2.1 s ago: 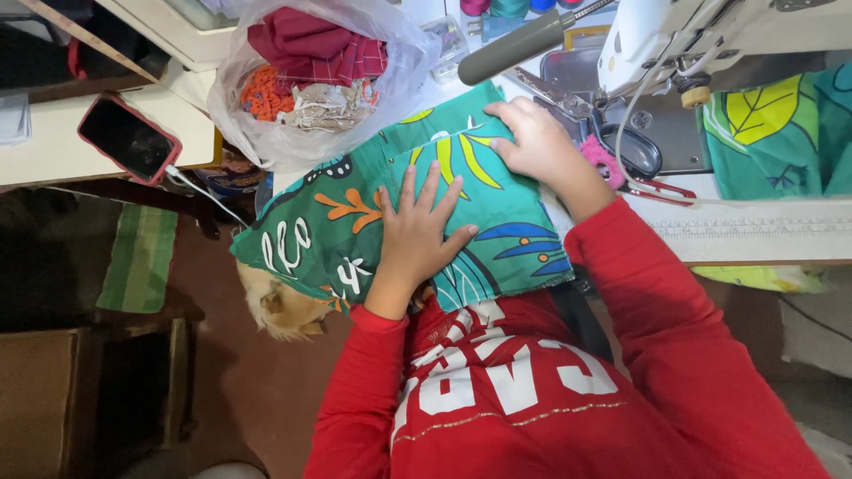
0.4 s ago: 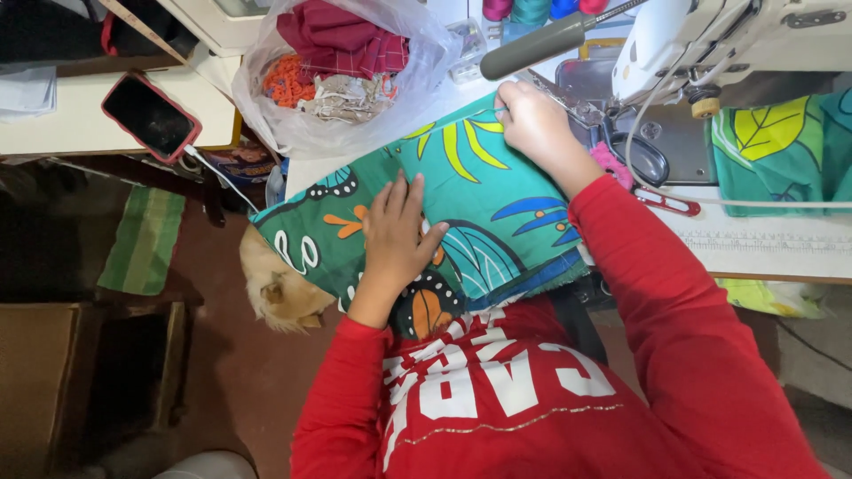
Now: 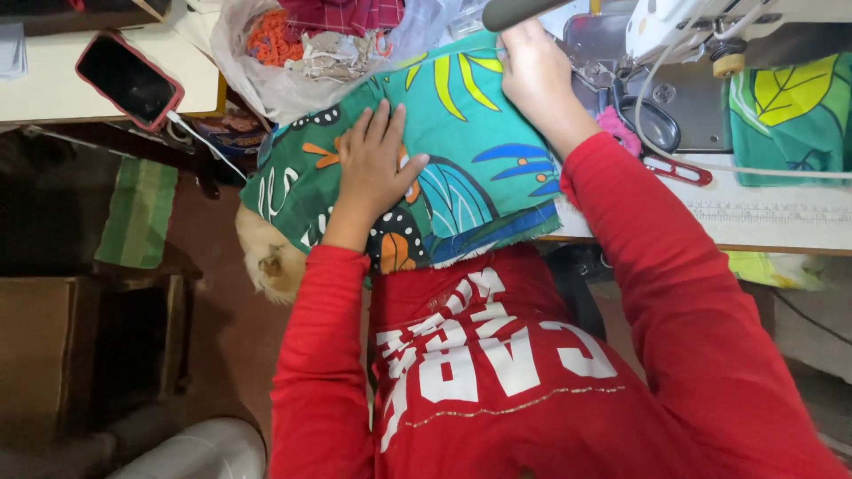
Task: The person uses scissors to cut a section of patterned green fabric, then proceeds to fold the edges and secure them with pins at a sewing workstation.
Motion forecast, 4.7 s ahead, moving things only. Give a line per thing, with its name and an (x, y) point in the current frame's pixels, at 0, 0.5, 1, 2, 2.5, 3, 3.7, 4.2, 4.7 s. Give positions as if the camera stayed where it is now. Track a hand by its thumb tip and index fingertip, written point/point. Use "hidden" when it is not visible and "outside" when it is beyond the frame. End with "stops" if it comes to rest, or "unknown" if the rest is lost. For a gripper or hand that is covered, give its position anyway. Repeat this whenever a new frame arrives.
green patterned fabric with butterfly print: (413, 160) (420, 189) (424, 211) (434, 199) (432, 198) (432, 194) (429, 195) (423, 196) (419, 198)
left hand: (424, 157)/(401, 109) (433, 187)/(414, 141) (430, 106)/(425, 75) (494, 100)/(497, 82) (488, 97)/(496, 87) (492, 91)/(497, 80) (503, 97)/(499, 87) (417, 139)/(404, 136) (396, 138)/(391, 121)
right hand: (511, 54)/(503, 43) (491, 103)/(486, 79) (509, 158)/(499, 152) (514, 115)/(516, 98) (510, 108)/(510, 104) (509, 102)/(518, 94) (514, 91)/(519, 83) (532, 84)/(534, 83) (530, 87)/(531, 87)

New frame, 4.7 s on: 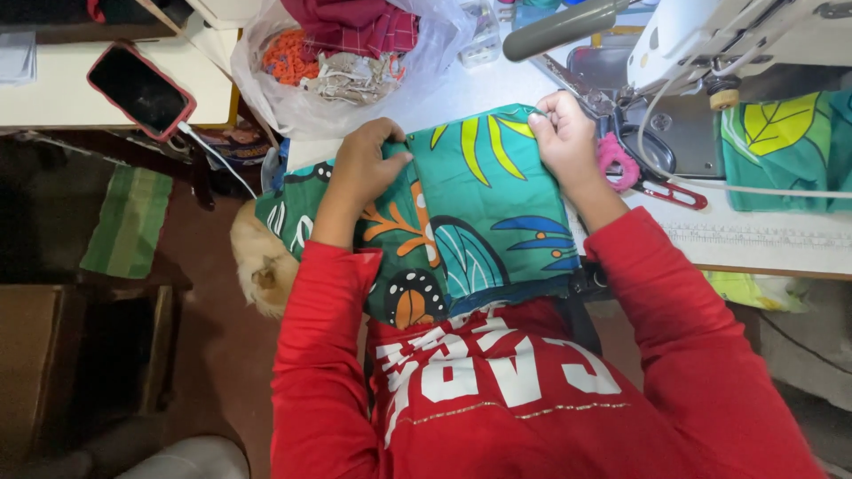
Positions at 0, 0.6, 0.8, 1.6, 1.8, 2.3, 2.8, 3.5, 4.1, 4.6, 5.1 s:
green patterned fabric with butterfly print: (426, 217) (416, 212) (410, 206) (426, 177) (428, 177) (431, 178) (428, 181) (422, 177) stops
left hand: (406, 159)/(402, 142) (295, 175)/(301, 168) (278, 143)/(287, 122) (421, 169)/(422, 146) (429, 176)/(428, 149) (435, 184)/(430, 151) (443, 190)/(449, 133) (430, 179)/(452, 166) (408, 153)/(417, 114) (407, 136)/(409, 117) (415, 135)/(416, 119)
right hand: (535, 115)/(537, 114) (530, 133)/(527, 130) (526, 154)/(517, 139) (526, 87)/(521, 83) (495, 163)/(491, 128) (474, 225)/(465, 192) (487, 250)/(468, 189) (527, 208)/(499, 185) (544, 194)/(514, 177) (537, 189)/(510, 180) (529, 205)/(505, 201)

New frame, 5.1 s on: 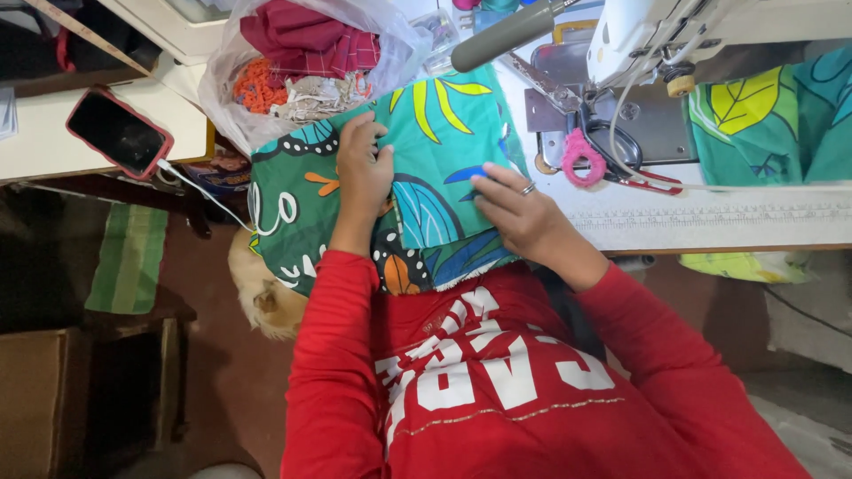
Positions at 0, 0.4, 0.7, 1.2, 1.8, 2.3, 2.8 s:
left hand: (385, 146)/(384, 130) (384, 150)/(386, 135) (392, 148)/(393, 129) (399, 150)/(398, 129) (400, 148)/(396, 128) (385, 199)/(354, 169) (426, 207)/(402, 170)
right hand: (501, 205)/(478, 202) (493, 202)/(483, 203) (506, 192)/(495, 195) (510, 208)/(499, 209) (506, 217)/(497, 212) (497, 233)/(487, 214) (540, 188)/(531, 171)

